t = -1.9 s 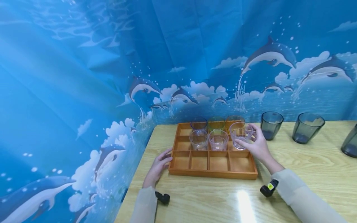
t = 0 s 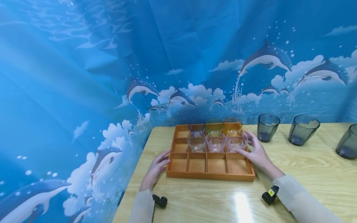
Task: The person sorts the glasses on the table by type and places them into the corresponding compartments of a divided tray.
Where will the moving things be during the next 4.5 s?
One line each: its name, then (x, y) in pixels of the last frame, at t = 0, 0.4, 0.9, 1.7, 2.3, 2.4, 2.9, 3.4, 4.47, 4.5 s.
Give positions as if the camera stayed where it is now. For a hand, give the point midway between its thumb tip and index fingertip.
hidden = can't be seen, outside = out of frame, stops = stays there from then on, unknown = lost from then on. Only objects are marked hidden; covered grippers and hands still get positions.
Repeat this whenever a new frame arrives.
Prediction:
right hand: (241, 140) (244, 140) (251, 141) (268, 137) (275, 126) (274, 125) (271, 119) (268, 117) (266, 122) (266, 122)

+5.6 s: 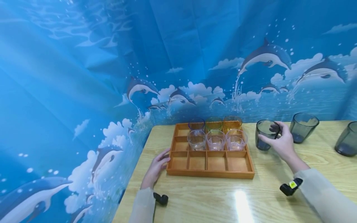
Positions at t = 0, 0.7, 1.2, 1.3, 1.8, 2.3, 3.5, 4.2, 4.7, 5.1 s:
dark gray glass: (267, 135) (269, 138) (265, 140) (263, 140) (252, 143) (238, 144) (209, 147) (196, 148) (196, 151) (197, 155)
right hand: (268, 127) (269, 132) (266, 133) (264, 134) (252, 138) (238, 140) (208, 142) (195, 143) (195, 147) (196, 150)

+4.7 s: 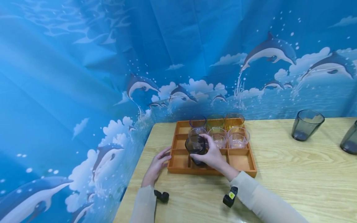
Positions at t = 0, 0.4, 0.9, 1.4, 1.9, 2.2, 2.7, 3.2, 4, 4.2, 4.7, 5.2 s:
right hand: (196, 145) (197, 148) (197, 152) (200, 151) (212, 154) (221, 155) (242, 151) (268, 149) (304, 139) (312, 136) (321, 128) (316, 121)

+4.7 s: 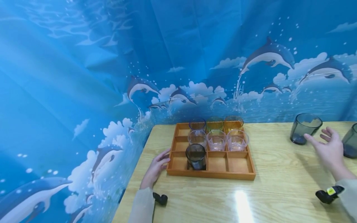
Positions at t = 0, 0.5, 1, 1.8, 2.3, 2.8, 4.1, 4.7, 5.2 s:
dark gray glass: (305, 129) (305, 129) (305, 129) (304, 129) (302, 132) (296, 135) (278, 142) (265, 144) (250, 147)
right hand: (319, 131) (314, 124) (309, 121) (304, 122) (300, 125) (295, 127) (277, 135) (262, 138) (248, 141)

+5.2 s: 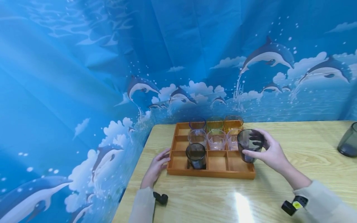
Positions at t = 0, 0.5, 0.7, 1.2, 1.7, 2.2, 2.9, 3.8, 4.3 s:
dark gray glass: (250, 146) (235, 148) (230, 149) (221, 151) (219, 154) stops
right hand: (248, 140) (234, 143) (229, 143) (220, 145) (218, 149) (217, 152) (225, 152) (254, 153) (273, 152)

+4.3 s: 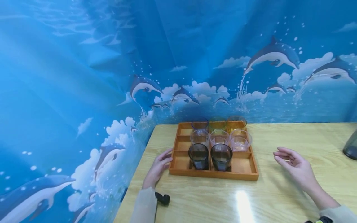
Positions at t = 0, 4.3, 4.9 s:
dark gray glass: (352, 146) (340, 141) (321, 143)
right hand: (277, 153) (350, 133) (325, 135)

